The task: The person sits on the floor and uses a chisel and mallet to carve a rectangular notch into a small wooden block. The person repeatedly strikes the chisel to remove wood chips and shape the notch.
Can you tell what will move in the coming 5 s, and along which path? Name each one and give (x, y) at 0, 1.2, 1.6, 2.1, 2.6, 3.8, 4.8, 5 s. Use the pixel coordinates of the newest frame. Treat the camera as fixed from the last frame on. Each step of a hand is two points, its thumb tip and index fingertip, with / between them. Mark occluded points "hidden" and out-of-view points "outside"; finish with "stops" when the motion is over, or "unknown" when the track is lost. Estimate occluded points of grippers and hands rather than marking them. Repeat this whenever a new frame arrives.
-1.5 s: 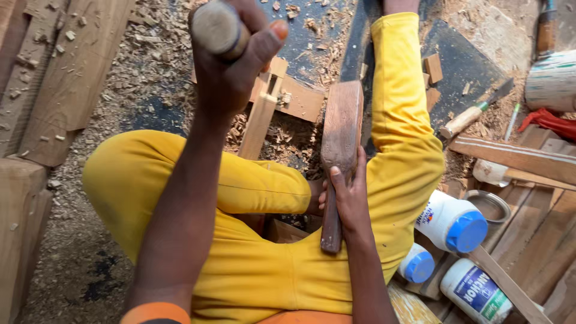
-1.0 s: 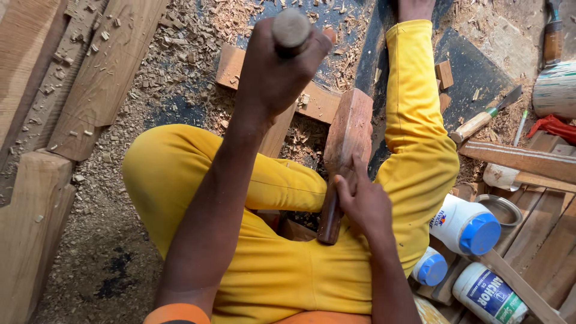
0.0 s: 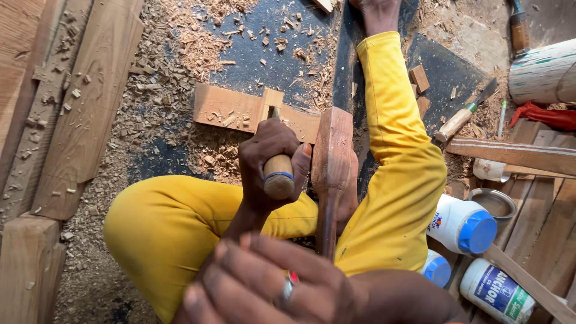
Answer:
wide chisel with light wooden handle and blue rings: (277, 157) (285, 133) (264, 115) (284, 122) (287, 121) (272, 111) (314, 102) (326, 119)
left hand: (306, 148)/(292, 161) (321, 132)/(307, 143) (322, 127)/(310, 119) (328, 124)/(313, 119) (353, 125)/(342, 104) (327, 126)/(317, 126) (369, 90)/(356, 89) (377, 117)/(360, 108)
right hand: (195, 271)/(173, 265) (348, 223)/(320, 213) (230, 148)/(243, 123) (244, 137)/(254, 118) (304, 112)/(312, 95) (290, 157)/(271, 138) (332, 49)/(324, 71) (433, 93)/(367, 110)

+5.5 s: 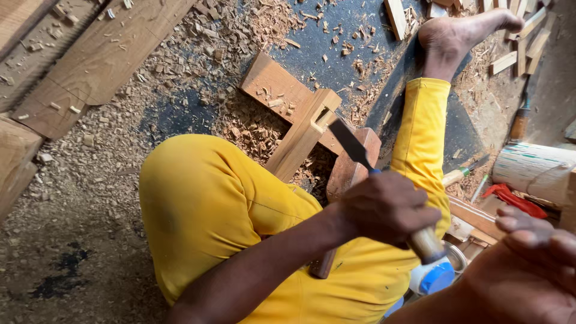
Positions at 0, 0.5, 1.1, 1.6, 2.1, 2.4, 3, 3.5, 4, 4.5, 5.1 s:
wide chisel with light wooden handle and blue rings: (385, 187) (377, 147) (377, 128) (380, 135) (367, 168) (387, 235) (437, 247) (403, 182) hidden hidden hidden
narrow chisel with dark handle and green collar: hidden hidden hidden hidden hidden hidden hidden hidden hidden (451, 230) (317, 80)
left hand: (432, 237)/(422, 220) (426, 167)/(417, 147) (433, 139)/(414, 119) (421, 147)/(407, 126) (395, 209)/(399, 196) (395, 296)/(393, 285) (380, 200)/(392, 176) (382, 195)/(387, 176) (380, 224)/(380, 220) (397, 238)/(431, 254) (368, 77)/(349, 85)
right hand: (564, 299)/(520, 240) (452, 269)/(463, 221) (383, 71)/(375, 57) (386, 71)/(369, 76) (457, 204)/(414, 183) (408, 222)/(394, 204) (460, 227)/(457, 230) (362, 206)/(364, 207) (411, 203)/(402, 189) (440, 233)/(441, 211) (329, 201)/(360, 183)

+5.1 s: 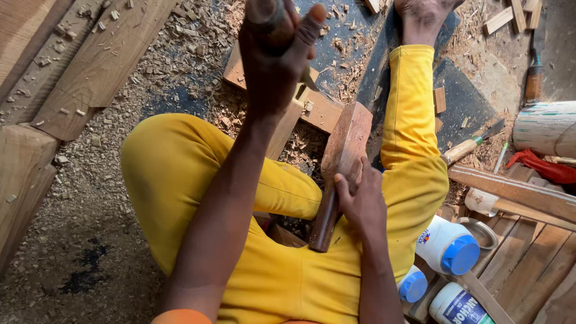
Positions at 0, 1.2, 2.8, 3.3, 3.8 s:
narrow chisel with dark handle and green collar: (281, 40) hidden hidden hidden (303, 54)
left hand: (324, 24)/(312, 39) (278, 84)/(314, 86) unknown
right hand: (338, 173)/(366, 152) (231, 93)/(290, 98) (466, 152)/(449, 156) (422, 170)/(418, 170) (420, 168)/(416, 167)

